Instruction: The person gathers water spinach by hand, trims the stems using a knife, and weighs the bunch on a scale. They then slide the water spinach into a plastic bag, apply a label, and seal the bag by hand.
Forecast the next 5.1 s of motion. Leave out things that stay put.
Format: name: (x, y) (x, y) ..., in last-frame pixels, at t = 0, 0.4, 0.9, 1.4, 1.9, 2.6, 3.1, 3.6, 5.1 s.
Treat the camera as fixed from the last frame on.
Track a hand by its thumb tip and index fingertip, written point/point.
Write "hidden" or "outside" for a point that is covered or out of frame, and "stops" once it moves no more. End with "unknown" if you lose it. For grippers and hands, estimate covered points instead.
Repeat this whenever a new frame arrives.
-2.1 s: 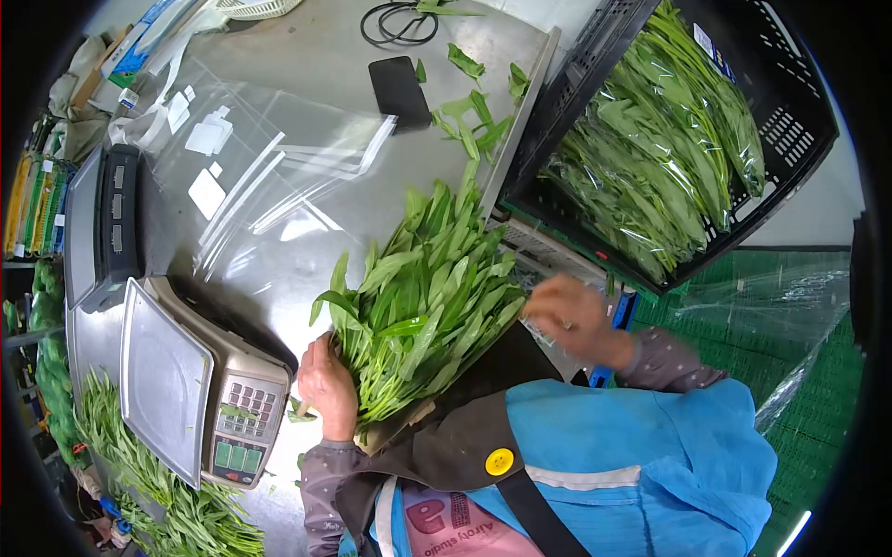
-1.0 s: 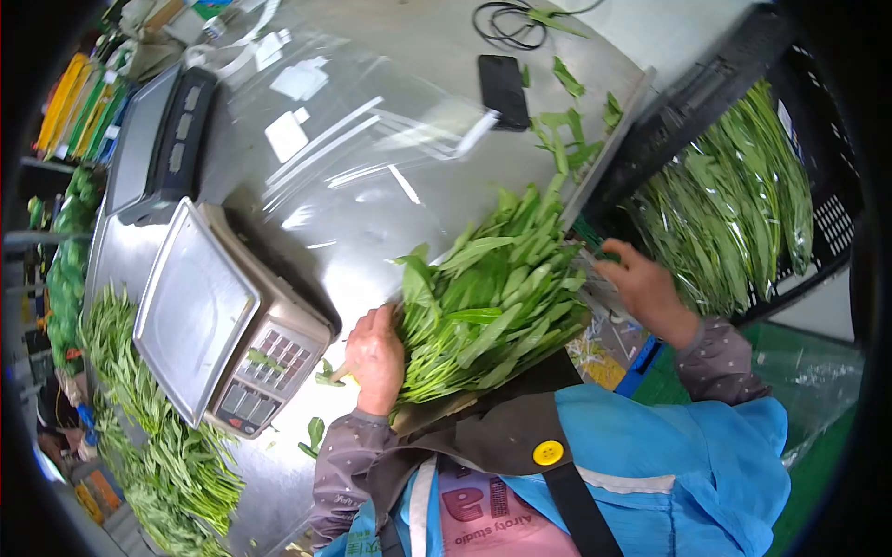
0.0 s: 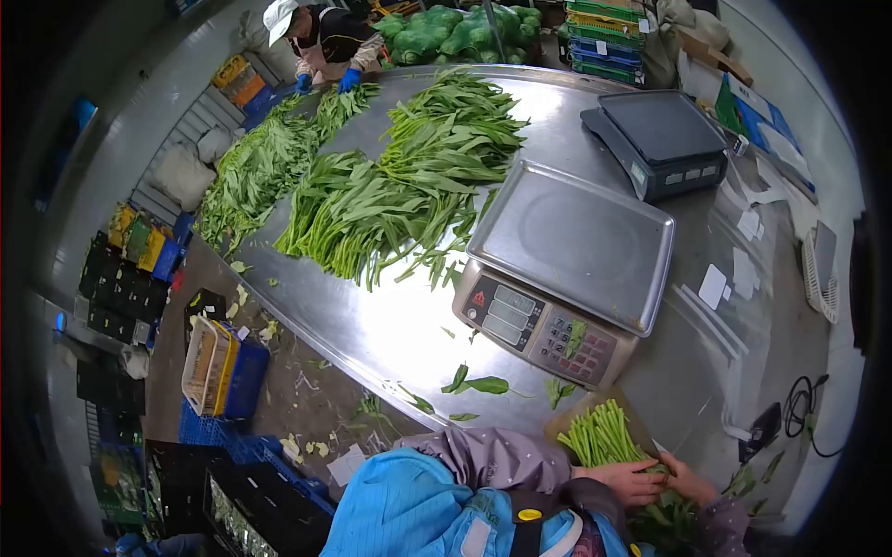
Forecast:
bunch of water spinach: (634, 471) (621, 466) (633, 480) (667, 485) (656, 492) (673, 468) (652, 425) (646, 421) (683, 418)
tan plastic wrapping sheet: (620, 425) (622, 446) (636, 452) (674, 477) (659, 494) (677, 463) (659, 422) (652, 414) (678, 417)
clear plastic bag: (686, 369) (686, 369) (686, 369) (686, 369) (693, 377) (694, 395) (661, 398) (653, 411) (696, 398)
left hand: (631, 503)/(656, 493) (613, 503)/(641, 492) (605, 479)/(618, 475) (649, 410)/(656, 404) (673, 391)/(678, 384) (666, 439)/(688, 423) (608, 417)/(621, 404) (565, 459)/(568, 457) (676, 386)/(686, 393)
right hand: (653, 480)/(654, 454) (627, 513)/(652, 451) (627, 513)/(657, 465) (642, 540)/(675, 502) (624, 548)/(673, 510) (673, 483)/(692, 458) (662, 457)/(683, 434) (626, 505)/(631, 504) (829, 377)/(828, 360)

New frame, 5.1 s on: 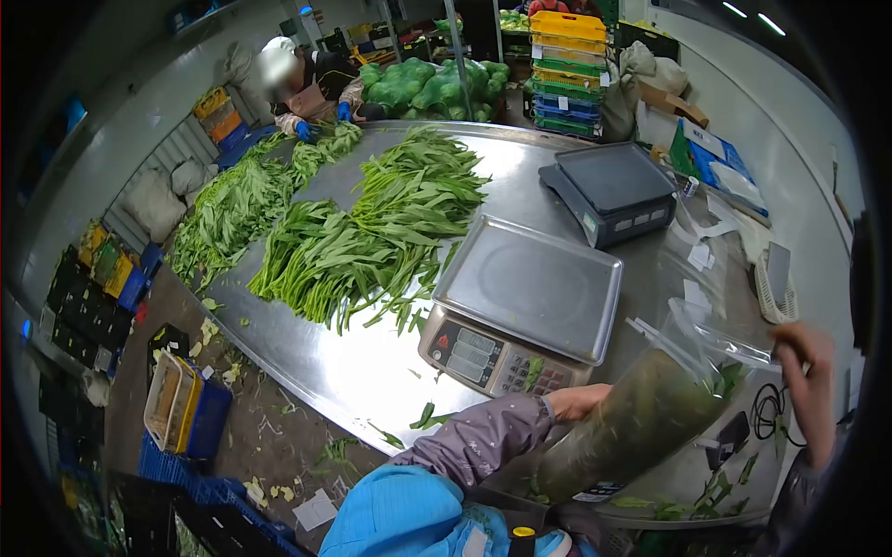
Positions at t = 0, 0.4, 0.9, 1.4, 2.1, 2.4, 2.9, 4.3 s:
bunch of water spinach: (638, 425) (644, 441) (632, 458) (643, 453) (652, 452) (671, 419) (695, 329) (642, 363)
tan plastic wrapping sheet: (634, 425) (636, 441) (634, 455) (827, 235) (739, 280) stops
clear plastic bag: (652, 411) (658, 431) (649, 451) (657, 448) (665, 439) (688, 385) (703, 354) (635, 387)
left hand: (630, 402)/(642, 408) (640, 411)/(651, 415) (646, 411)/(656, 419) (644, 411)/(654, 420) (708, 386)/(721, 379) (709, 283)/(711, 296) (664, 361)/(673, 359) (498, 451)/(499, 442)
right hand: (772, 360)/(768, 347) (759, 416)/(751, 414) (708, 491)/(720, 473) unknown

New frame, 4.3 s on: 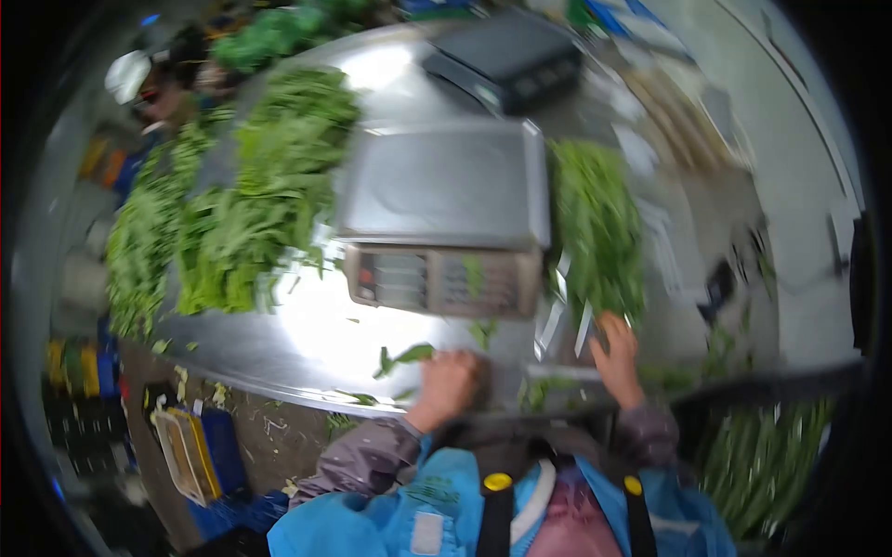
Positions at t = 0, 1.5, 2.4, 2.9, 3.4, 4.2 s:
bunch of water spinach: (596, 230) (610, 239) (594, 307) (596, 316) (603, 313) (619, 271)
clear plastic bag: (596, 258) (606, 269) (593, 313) (594, 322) (601, 315) (620, 270)
left hand: (472, 372)/(469, 362) (531, 337)/(554, 315) (536, 343)/(519, 343) (561, 339)/(548, 341) (575, 360)/(565, 339) (573, 288)/(564, 285)
right hand: (595, 342)/(601, 319) (667, 363)/(670, 342) (641, 330)/(644, 338) (639, 327)/(632, 331) (639, 328)/(632, 333) (676, 287)/(673, 287)

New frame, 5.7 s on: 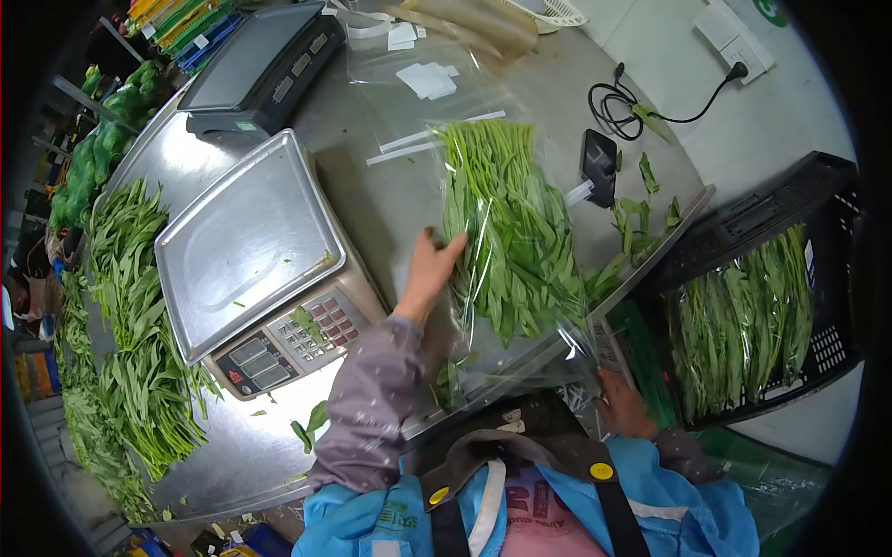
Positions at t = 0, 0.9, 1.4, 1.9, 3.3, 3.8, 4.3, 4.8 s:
bunch of water spinach: (509, 230) (479, 202) (471, 209) (464, 215) (432, 203) (437, 200) (430, 202) (417, 188)
clear plastic bag: (513, 258) (485, 235) (479, 236) (480, 249) (440, 216) (444, 209) (442, 215) (430, 199)
left hand: (460, 234)/(433, 230) (465, 241)/(418, 200) (488, 336)/(493, 319) (496, 321)/(497, 310) (511, 323)/(513, 311) (543, 326)/(535, 306) (580, 332)/(572, 322) (548, 310)/(542, 299)
right hand: (598, 405)/(597, 372) (599, 355)/(596, 340) (531, 375)/(527, 348) (551, 408)/(544, 403) (490, 253)/(487, 224) (521, 249)/(524, 223) (468, 214)/(457, 204) (431, 206)/(426, 177)

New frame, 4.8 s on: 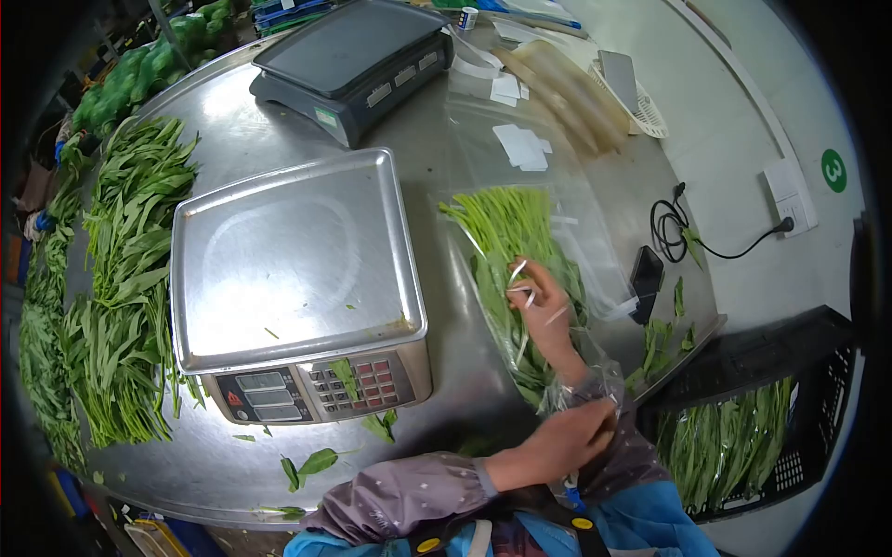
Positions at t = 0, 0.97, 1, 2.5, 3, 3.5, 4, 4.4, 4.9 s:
bunch of water spinach: (519, 278) (527, 257) (528, 257) (526, 258) (523, 254) (527, 261) (546, 287) (556, 298) (550, 304)
clear plastic bag: (530, 295) (540, 285) (540, 285) (538, 287) (536, 285) (537, 287) (545, 309) (539, 317) (534, 319)
left hand: (605, 428)/(604, 417) (511, 274)/(512, 276) (511, 275)/(512, 278) (513, 287)/(510, 291) (512, 287)/(509, 289) (502, 280)/(502, 283) (492, 270)/(495, 270) (487, 242)/(490, 243) (520, 239)/(506, 214)
right hand: (512, 292)/(515, 261) (525, 279)/(529, 257) (524, 280)/(529, 258) (535, 273)/(542, 264) (528, 270)/(534, 259) (554, 272)/(556, 265) (584, 343)/(580, 344) (593, 431)/(590, 428) (584, 471)/(584, 452)

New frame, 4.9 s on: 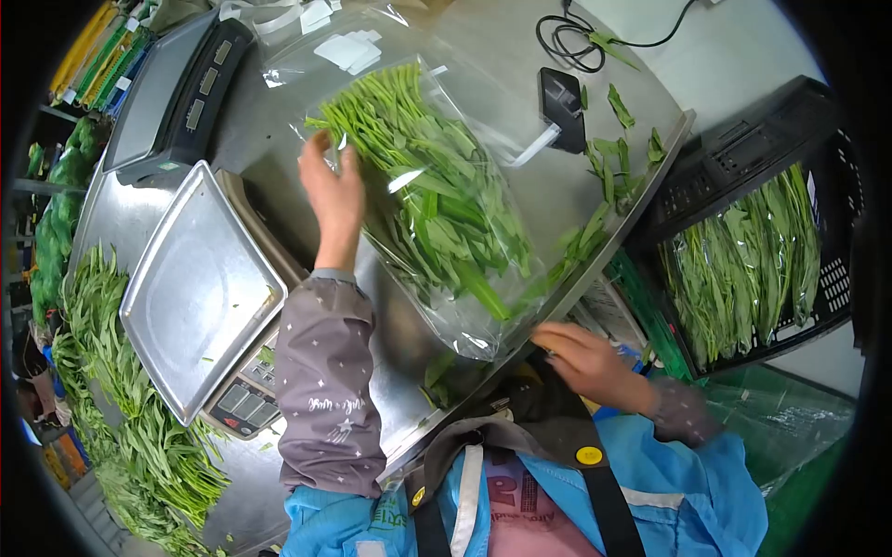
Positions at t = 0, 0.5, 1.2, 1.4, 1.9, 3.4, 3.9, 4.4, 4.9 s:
clear plastic bag: (432, 209) (430, 201) (436, 212) (436, 214) (431, 217) hidden (433, 231) stops
left hand: (350, 147)/(325, 134) (446, 193)/(439, 151) (443, 188)/(438, 147) (414, 206)/(390, 163) (438, 205)/(434, 163) unknown
right hand: (555, 361)/(540, 340) (487, 328)/(471, 291) (551, 384)/(536, 366) (516, 341)/(498, 316) (436, 335)/(423, 314) (477, 402)/(470, 388) (475, 375)/(457, 347) (572, 426)/(580, 414) (547, 353)/(539, 345)

